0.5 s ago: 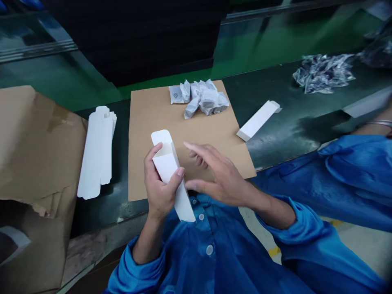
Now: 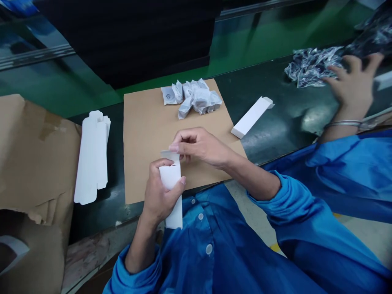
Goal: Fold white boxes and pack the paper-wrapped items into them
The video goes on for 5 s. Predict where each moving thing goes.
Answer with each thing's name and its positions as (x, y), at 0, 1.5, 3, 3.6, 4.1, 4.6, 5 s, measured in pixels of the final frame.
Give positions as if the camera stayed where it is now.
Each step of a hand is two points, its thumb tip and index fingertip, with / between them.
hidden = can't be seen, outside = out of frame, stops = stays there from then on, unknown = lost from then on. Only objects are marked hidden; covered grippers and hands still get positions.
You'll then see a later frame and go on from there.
long white box: (173, 189) (162, 184) (149, 180) (142, 182) (144, 181) (240, 131) (252, 132)
paper-wrapped item: hidden hidden (188, 167) (180, 168) hidden hidden hidden
left hand: (182, 176)/(169, 164) (146, 154)/(142, 149) (167, 182)/(186, 181) (166, 181)/(181, 179) (168, 177)/(183, 174) (115, 169)/(93, 154) (98, 170)/(92, 166)
right hand: (167, 149)/(175, 155) (167, 109)/(164, 97) (191, 169)/(183, 163) (183, 166)/(176, 157) (179, 166)/(173, 152) (252, 112)/(251, 98) (145, 182)/(144, 160)

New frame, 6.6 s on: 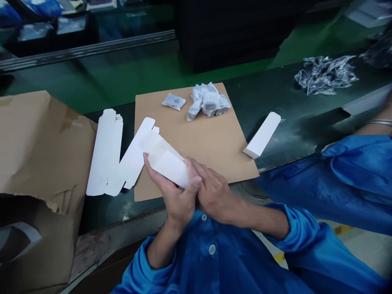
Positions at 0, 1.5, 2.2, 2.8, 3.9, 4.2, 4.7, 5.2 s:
long white box: (170, 163) (190, 194) (183, 173) (173, 173) (244, 139) (272, 128) stops
long white box: (135, 154) (135, 154) (135, 154) (135, 154) (137, 148) (144, 143) (190, 178) (194, 184)
paper-wrapped item: (174, 101) (174, 101) (171, 100) (230, 158) hidden hidden hidden hidden
left hand: (193, 172)/(145, 152) (197, 182)/(183, 157) (189, 179)/(189, 162) (193, 179)/(204, 182) (156, 158)/(131, 133) (146, 151)/(131, 135) (157, 171)/(151, 166) (168, 193)/(170, 182)
right hand: (190, 183)/(184, 158) (189, 175)/(179, 173) (180, 104)/(179, 101) (232, 166)/(226, 153) (267, 116)/(263, 102) (231, 130)/(229, 112) (193, 183)/(179, 157) (199, 195)/(184, 170)

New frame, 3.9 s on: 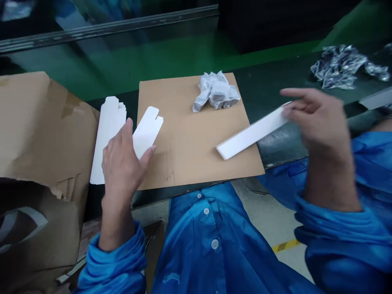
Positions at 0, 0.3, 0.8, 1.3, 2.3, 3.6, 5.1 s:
long white box: (254, 132) (288, 122) (288, 122) (288, 122) (288, 122) (288, 122) hidden
long white box: (143, 137) (150, 132) (198, 170) (202, 177) (182, 171) (193, 192) (182, 162)
paper-wrapped item: (201, 100) (201, 100) (201, 100) (201, 100) (201, 100) (201, 100) (207, 140)
left hand: (162, 149)/(137, 121) (152, 141)/(136, 123) (164, 162)/(157, 157) (175, 185)/(177, 174) (193, 159)/(168, 141) (200, 177)/(186, 150) (194, 172)/(210, 177)
right hand: (283, 108)/(279, 93) (243, 122)/(242, 102) (201, 176)/(187, 148) (207, 188)/(192, 162) (187, 193)/(181, 159) (193, 172)/(181, 167) (216, 145)/(215, 136)

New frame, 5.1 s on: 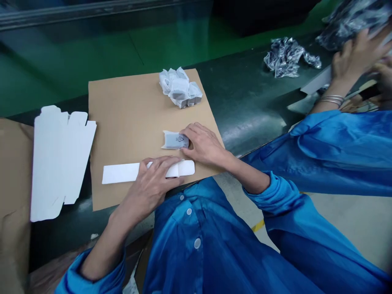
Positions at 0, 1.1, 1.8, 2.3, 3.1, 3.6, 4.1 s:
long white box: (146, 171) (130, 179) (131, 183) (220, 115) (230, 110) stops
long white box: (76, 158) (76, 158) (76, 158) (58, 152) (169, 175) (172, 171) (145, 181)
paper-wrapped item: (175, 140) (177, 169) hidden hidden hidden hidden hidden
left hand: (164, 179)/(182, 179) (166, 179)/(165, 160) (171, 175)/(168, 152) (76, 167)/(34, 151) (133, 187)/(137, 174) (129, 176)/(130, 169) (158, 167)/(129, 148)
right hand: (184, 145)/(182, 135) (183, 171)/(174, 163) (166, 174)/(158, 152) (221, 103)/(220, 84) (171, 190)/(154, 160) (177, 168)/(160, 159) (148, 205)/(140, 162)

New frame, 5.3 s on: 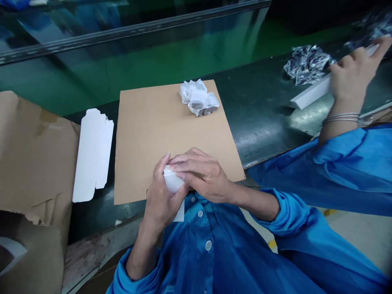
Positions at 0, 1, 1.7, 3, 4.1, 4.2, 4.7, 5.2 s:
long white box: (175, 189) (167, 171) (162, 174) (146, 177) (265, 122) stops
long white box: hidden hidden hidden hidden (83, 141) (167, 133) (187, 173) (190, 172)
paper-wrapped item: hidden (198, 99) (218, 132) (183, 166) hidden hidden hidden hidden
left hand: (186, 180)/(167, 154) (176, 176)/(174, 160) (182, 176)/(195, 180) (178, 173)/(183, 166) (100, 166)/(93, 156) (155, 174)/(150, 162) (150, 172)/(150, 165) (157, 175)/(160, 172)
right hand: (178, 174)/(168, 176) (202, 99)/(196, 99) (218, 139)/(214, 129) (189, 172)/(180, 148) (200, 141)/(199, 121) (164, 158)/(164, 140) (189, 187)/(177, 154) (198, 171)/(183, 164)

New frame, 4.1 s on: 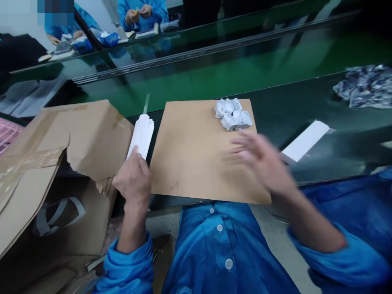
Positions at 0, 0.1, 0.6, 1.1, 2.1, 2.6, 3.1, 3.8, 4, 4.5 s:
long white box: (141, 137) (204, 140) (217, 179) (219, 179) (205, 197) (204, 193) (203, 190) (203, 179) (197, 173) (190, 177)
paper-wrapped item: (229, 122) (229, 122) (229, 122) (229, 122) (229, 122) (229, 122) (229, 122) (227, 119) (227, 118) (222, 128)
left hand: (148, 158)/(143, 150) (188, 174)/(184, 163) (185, 171)/(184, 165) (189, 175)/(192, 173) (212, 187)/(203, 170) (214, 188)/(197, 153) (213, 185)/(194, 151) (191, 155)/(183, 149) (182, 150)/(176, 146) (205, 188)/(210, 173)
right hand: (234, 151)/(234, 133) (201, 161)/(200, 145) (216, 192)/(210, 159) (228, 179)/(213, 170) (209, 161)/(213, 165) (206, 171)/(204, 170) (208, 179)/(202, 174) (216, 131)/(214, 126) (232, 118)/(227, 118) (228, 128)/(220, 124)

